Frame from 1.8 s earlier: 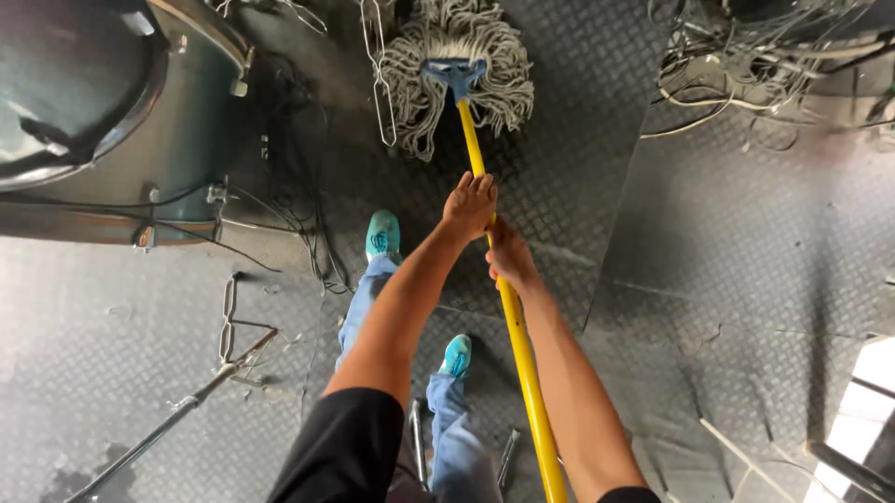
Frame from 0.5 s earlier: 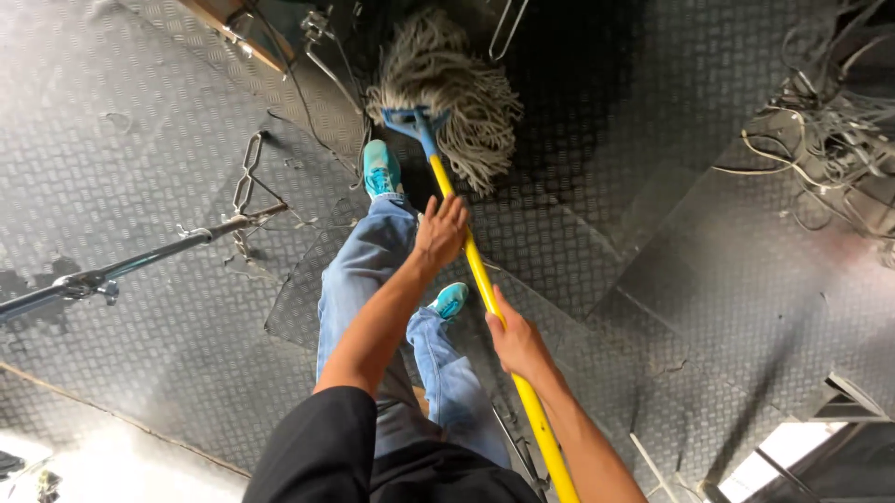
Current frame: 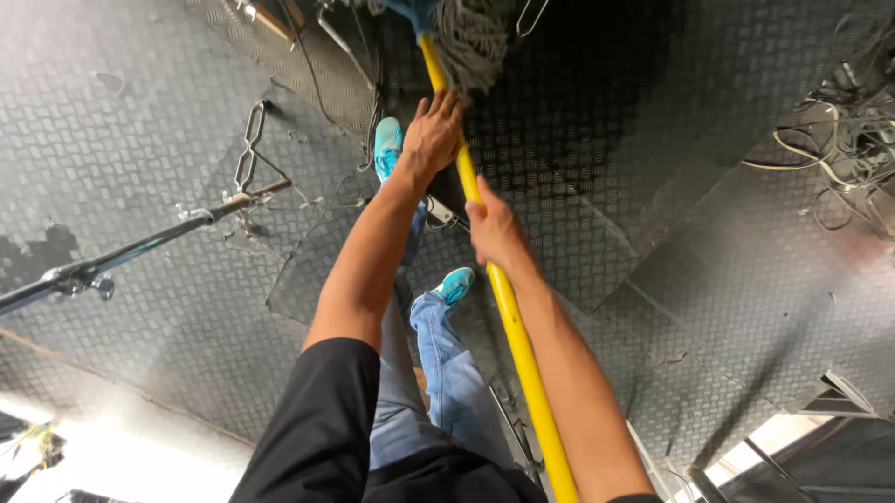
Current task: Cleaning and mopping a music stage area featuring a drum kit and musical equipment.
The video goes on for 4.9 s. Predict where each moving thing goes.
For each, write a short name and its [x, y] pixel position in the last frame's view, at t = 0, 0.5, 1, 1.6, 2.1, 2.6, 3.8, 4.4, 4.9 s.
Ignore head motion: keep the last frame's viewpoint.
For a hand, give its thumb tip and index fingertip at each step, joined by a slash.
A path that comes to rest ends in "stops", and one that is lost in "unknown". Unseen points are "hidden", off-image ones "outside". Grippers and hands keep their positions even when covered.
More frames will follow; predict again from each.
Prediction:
string mop with yellow handle: [464, 165] [459, 215] [465, 173] [472, 251] [467, 243] [467, 183] [488, 291] [497, 315] [535, 347]
left hand: [456, 141]/[461, 102] [475, 259]/[477, 233] [458, 136]/[455, 110] [469, 213]/[456, 186] [487, 277]/[486, 256] [461, 137]/[465, 109] [503, 319]/[499, 295] [486, 269]/[486, 244] [535, 380]/[539, 360]
right hand: [472, 206]/[479, 181] [484, 354]/[489, 316] [468, 217]/[471, 186] [481, 300]/[488, 268] [508, 376]/[515, 339] [472, 220]/[479, 199] [524, 435]/[528, 397] [514, 376]/[515, 341] [537, 488]/[552, 457]

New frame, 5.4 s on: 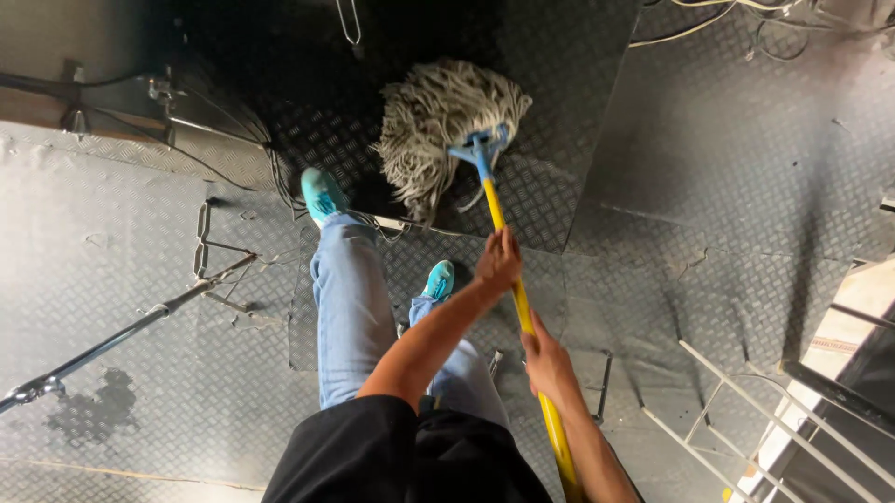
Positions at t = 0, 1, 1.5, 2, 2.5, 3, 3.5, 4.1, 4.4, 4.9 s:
string mop with yellow handle: [501, 226] [509, 47] [598, 208] [580, 52] [598, 21] [631, 143] outside outside outside outside
left hand: [514, 248]/[513, 234] [515, 93]/[515, 67] [607, 248]/[607, 225] [588, 89]/[591, 71] outside [632, 178]/[638, 162] [629, 36]/[640, 17] outside outside outside
right hand: [525, 338]/[527, 312] [543, 109]/[543, 94] [646, 296]/[639, 276] [615, 128]/[612, 116] [617, 13]/[613, 6] [655, 235]/[650, 217] [648, 78]/[645, 71] outside outside outside

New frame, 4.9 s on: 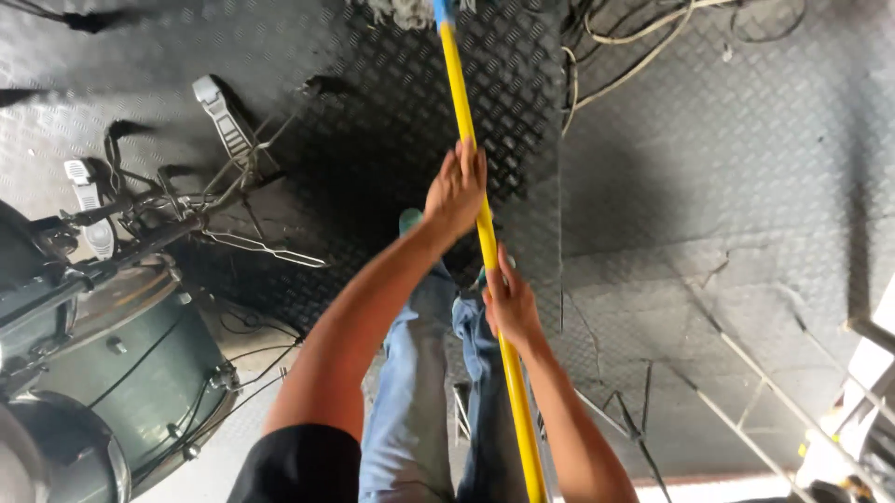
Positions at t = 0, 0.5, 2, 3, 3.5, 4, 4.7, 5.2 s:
string mop with yellow handle: [485, 224] [486, 188] [498, 123] [507, 237] [507, 178] [484, 177] [482, 309] [462, 262]
left hand: [483, 173]/[481, 148] [484, 154]/[488, 111] [497, 181]/[507, 145] [498, 302]/[515, 259] [515, 237]/[517, 200] [480, 148]/[488, 110] [498, 346]/[496, 329] [456, 218]/[452, 210]
right hand: [489, 276]/[497, 253] [489, 228]/[496, 211] [493, 249]/[505, 227] [508, 363]/[511, 346] [514, 301]/[524, 271] [485, 208]/[497, 183] [507, 428]/[517, 398] [468, 306]/[479, 282]

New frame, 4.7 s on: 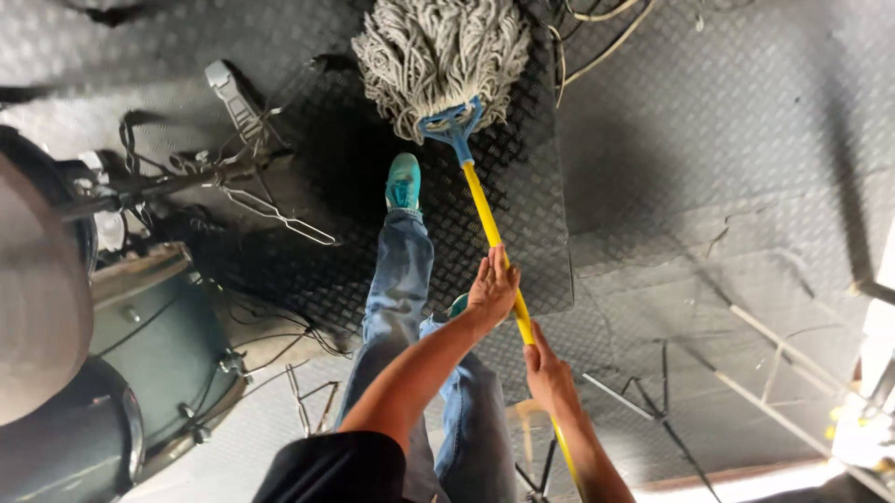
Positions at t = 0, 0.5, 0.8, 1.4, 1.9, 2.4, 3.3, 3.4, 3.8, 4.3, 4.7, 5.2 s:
string mop with yellow handle: [495, 242] [474, 184] [446, 87] [467, 209] [519, 346] [531, 297] [537, 267] [552, 305] [582, 406] [566, 352] [577, 341] [610, 365]
left hand: [512, 282]/[509, 264] [465, 147]/[461, 137] [437, 54]/[437, 44] [442, 150]/[460, 156] [525, 389]/[524, 378] [546, 336]/[534, 308] [543, 294]/[543, 284] [567, 324]/[560, 306] [590, 431]/[586, 416] [568, 368]/[571, 354] [561, 305]/[567, 293] [630, 373]/[624, 364]
right hand: [529, 352]/[536, 323] [483, 217]/[491, 203] [443, 99]/[455, 90] [478, 277]/[472, 245] [534, 476]/[538, 452] [541, 418]/[548, 393] [555, 373]/[554, 353] [574, 410]/[569, 387] outside [597, 466]/[598, 440] [598, 404]/[597, 378] [687, 475]/[680, 445]

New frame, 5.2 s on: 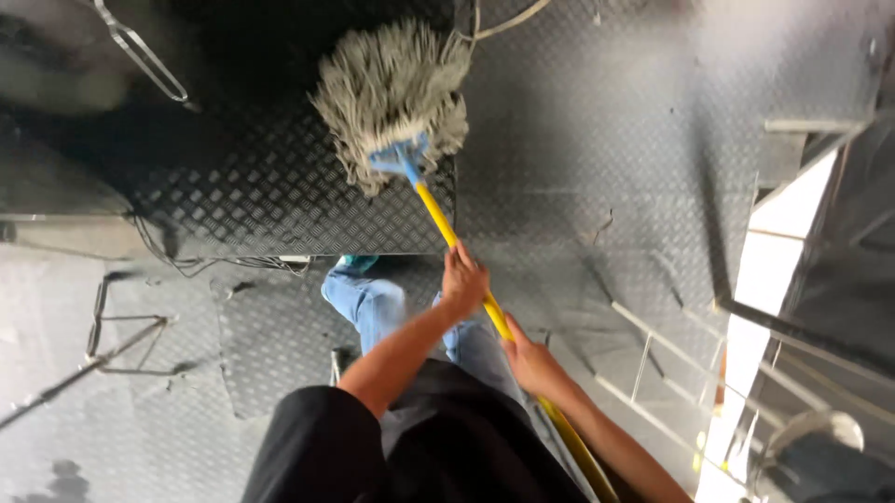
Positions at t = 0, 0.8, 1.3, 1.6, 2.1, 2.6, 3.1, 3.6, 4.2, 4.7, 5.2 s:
string mop with yellow handle: [452, 240] [334, 292] [327, 311] [340, 297] [516, 296] [520, 290] [433, 288] [476, 267] [582, 249] [474, 240] [381, 234]
left hand: [479, 272]/[476, 265] [385, 294]/[376, 290] [322, 294]/[319, 285] [385, 288]/[381, 287] [558, 286]/[535, 284] [562, 287]/[550, 284] [411, 257]/[404, 257] [501, 257]/[487, 255] [615, 238]/[596, 238] [511, 221]/[496, 223] [348, 217]/[342, 219]
right hand: [507, 345]/[507, 318] [431, 362]/[406, 327] [349, 343]/[339, 316] [422, 352]/[409, 324] [632, 357]/[610, 330] [642, 350]/[614, 316] [453, 335]/[436, 303] [589, 304]/[569, 282] [720, 283]/[692, 261] [588, 268]/[567, 248] [392, 260]/[382, 241]

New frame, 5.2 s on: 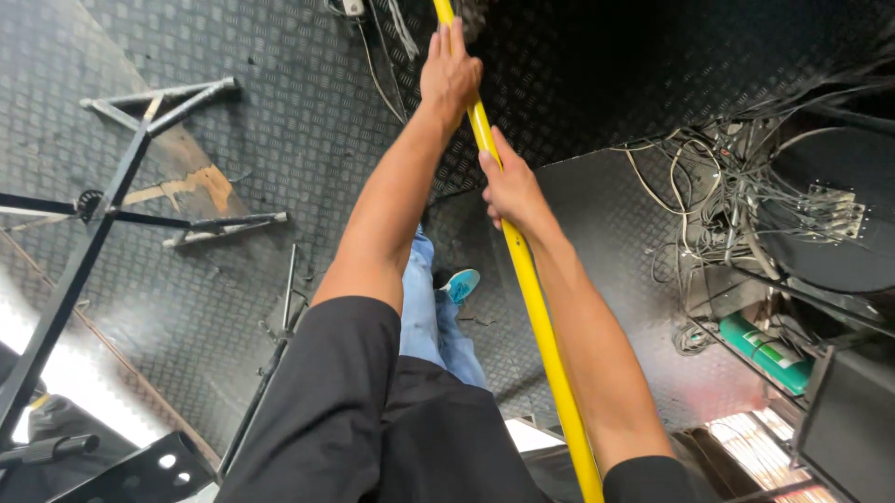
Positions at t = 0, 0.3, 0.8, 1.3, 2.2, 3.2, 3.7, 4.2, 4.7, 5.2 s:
string mop with yellow handle: [478, 119] [487, 188] [525, 301] [562, 366] [430, 446] outside outside outside [256, 497] [269, 467]
left hand: [470, 63]/[462, 54] [482, 131]/[471, 117] [548, 323]/[540, 305] [587, 388]/[585, 374] [424, 350]/[423, 338] outside outside outside outside outside/[269, 502]
right hand: [486, 155]/[493, 130] [498, 236]/[498, 202] [582, 430]/[577, 396] [636, 479]/[633, 444] outside [406, 474]/[375, 455] outside outside [300, 474]/[296, 458] [309, 422]/[299, 401]

